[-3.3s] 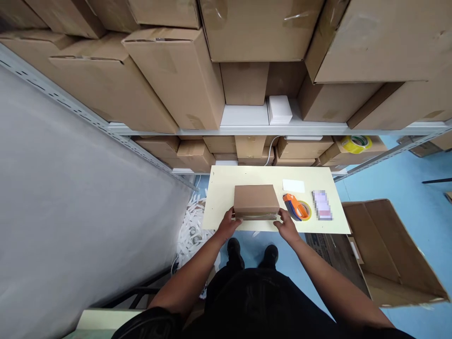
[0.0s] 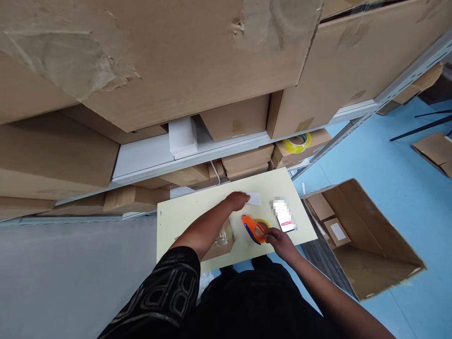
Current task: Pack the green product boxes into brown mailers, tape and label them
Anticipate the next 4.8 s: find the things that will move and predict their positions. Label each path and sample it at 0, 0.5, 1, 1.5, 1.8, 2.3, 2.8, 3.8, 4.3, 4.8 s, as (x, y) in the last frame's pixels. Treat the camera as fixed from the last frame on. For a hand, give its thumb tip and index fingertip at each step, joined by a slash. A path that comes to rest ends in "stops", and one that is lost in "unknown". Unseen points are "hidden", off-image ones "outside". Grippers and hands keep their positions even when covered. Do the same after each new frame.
white adhesive label: (254, 199) (256, 198) (253, 197) (248, 195) (255, 195) (235, 201) (225, 203) (230, 200) (213, 206) (203, 222)
white label sheets: (254, 199) (257, 198) (257, 197) (256, 196) (256, 196) (241, 204) (252, 196) (255, 193) (256, 193) (250, 199)
left hand: (244, 204)/(247, 204) (257, 206)/(253, 200) (262, 202)/(254, 199) (257, 203)/(256, 202) (255, 201)/(254, 202) (231, 202)/(229, 198) (220, 202)/(218, 205) (226, 199)/(224, 203) (209, 206)/(207, 211) (188, 226)/(194, 228)
right hand: (267, 236)/(264, 235) (264, 234)/(262, 234) (271, 234)/(268, 233) (272, 235)/(268, 235) (272, 234)/(268, 233) (249, 206)/(245, 204) (239, 204)/(239, 200) (243, 201)/(240, 191) (244, 200)/(241, 190) (208, 227)/(203, 219)

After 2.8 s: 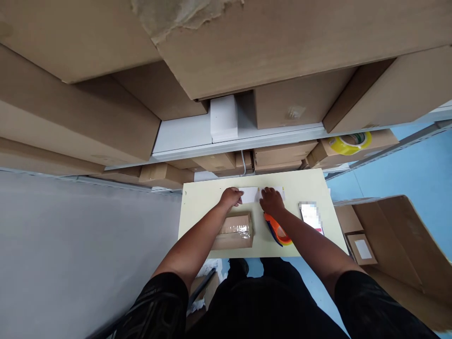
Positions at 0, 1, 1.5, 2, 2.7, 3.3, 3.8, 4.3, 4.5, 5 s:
white adhesive label: (248, 195) (253, 192) (236, 195) (226, 214) (183, 275) (160, 291) (162, 293) outside outside outside
left hand: (244, 192)/(242, 195) (250, 191)/(247, 195) (233, 194)/(230, 199) (219, 213)/(223, 216) (143, 296)/(165, 281) (144, 307)/(161, 289) (139, 338)/(158, 310) outside outside outside
right hand: (262, 199)/(262, 194) (266, 196)/(264, 185) (269, 195)/(265, 184) (235, 217)/(230, 207) (181, 276)/(197, 257) (192, 286)/(207, 266) (173, 301)/(187, 284) outside/(168, 312) outside/(153, 333) outside/(159, 336)

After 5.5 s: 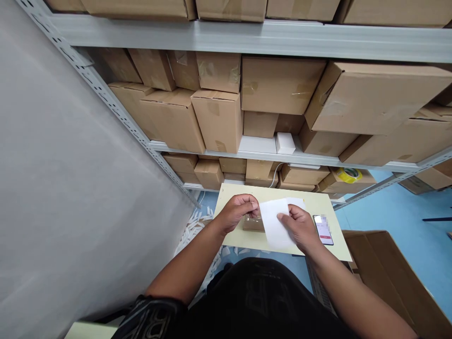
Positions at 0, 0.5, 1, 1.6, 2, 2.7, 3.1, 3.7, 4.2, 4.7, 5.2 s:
white adhesive label: (278, 223) (281, 216) (281, 215) (270, 215) (269, 219) (266, 218) (255, 215) (252, 204) (247, 207) (263, 213) (264, 216)
translucent label backing paper: hidden hidden hidden hidden hidden (256, 221) (215, 236) hidden hidden hidden hidden
left hand: (259, 205)/(256, 209) (264, 209)/(262, 215) (267, 211)/(265, 214) (271, 211)/(269, 216) (270, 214)/(267, 220) (256, 222)/(256, 225) (205, 245)/(205, 247) unknown
right hand: (279, 213)/(279, 215) (288, 217)/(285, 218) (289, 216)/(283, 214) (272, 227)/(269, 210) (271, 229)/(268, 214) (271, 212)/(269, 217) (269, 206)/(268, 209) (265, 205)/(266, 207) (262, 213)/(264, 212) (277, 218)/(278, 221) (277, 221)/(275, 224)

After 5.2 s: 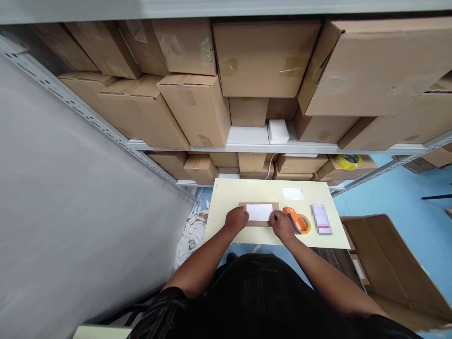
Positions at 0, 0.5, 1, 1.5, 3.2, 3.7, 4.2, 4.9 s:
brown cardboard mailer box: (258, 216) (258, 216) (259, 214) (259, 214) (274, 193) (334, 213) (379, 244) (353, 262)
white adhesive label: (259, 212) (259, 213) (260, 212) (259, 212) (275, 190) (328, 208) (373, 241) (352, 261)
left hand: (245, 212)/(245, 216) (243, 212)/(242, 217) (244, 215)/(242, 209) (243, 219)/(240, 208) (250, 188)/(253, 183) (344, 206)/(340, 202) (430, 232)/(418, 231) (430, 219)/(419, 223)
right hand: (272, 217)/(271, 220) (274, 217)/(274, 219) (277, 219)/(276, 216) (277, 221)/(276, 215) (295, 214)/(294, 201) (395, 260)/(386, 242) unknown

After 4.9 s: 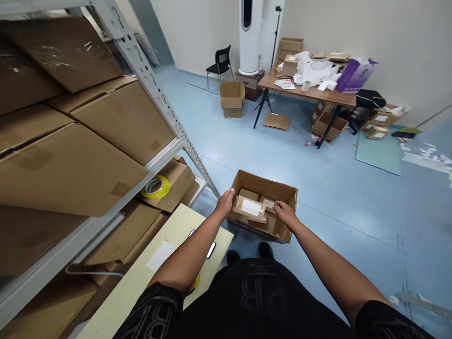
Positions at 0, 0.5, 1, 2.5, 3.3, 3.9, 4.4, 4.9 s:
left hand: (232, 188)/(236, 191) (230, 206)/(235, 209) (194, 326)/(206, 308) unknown
right hand: (274, 206)/(273, 203) (271, 197)/(269, 197) (231, 242)/(230, 242) outside unknown

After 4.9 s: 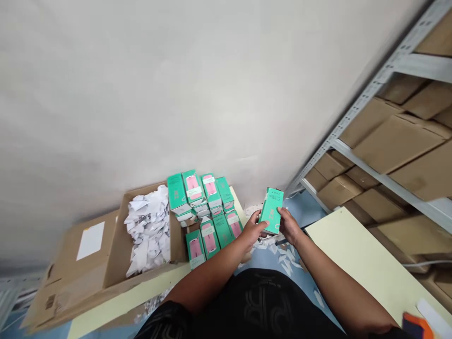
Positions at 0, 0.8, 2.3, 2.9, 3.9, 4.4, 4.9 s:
green product box: (271, 210) (409, 274) (390, 274) (408, 274) (390, 270) stops
left hand: (269, 222)/(265, 211) (411, 277)/(398, 278) (385, 262)/(386, 261) (401, 266)/(416, 268) (394, 258)/(392, 256) (391, 263)/(392, 261) (390, 274)/(397, 264)
right hand: (278, 208)/(276, 209) (427, 279)/(421, 279) (383, 276)/(400, 282) (425, 283)/(421, 282) (417, 279)/(409, 275) (408, 265)/(405, 261) (394, 269)/(404, 267)

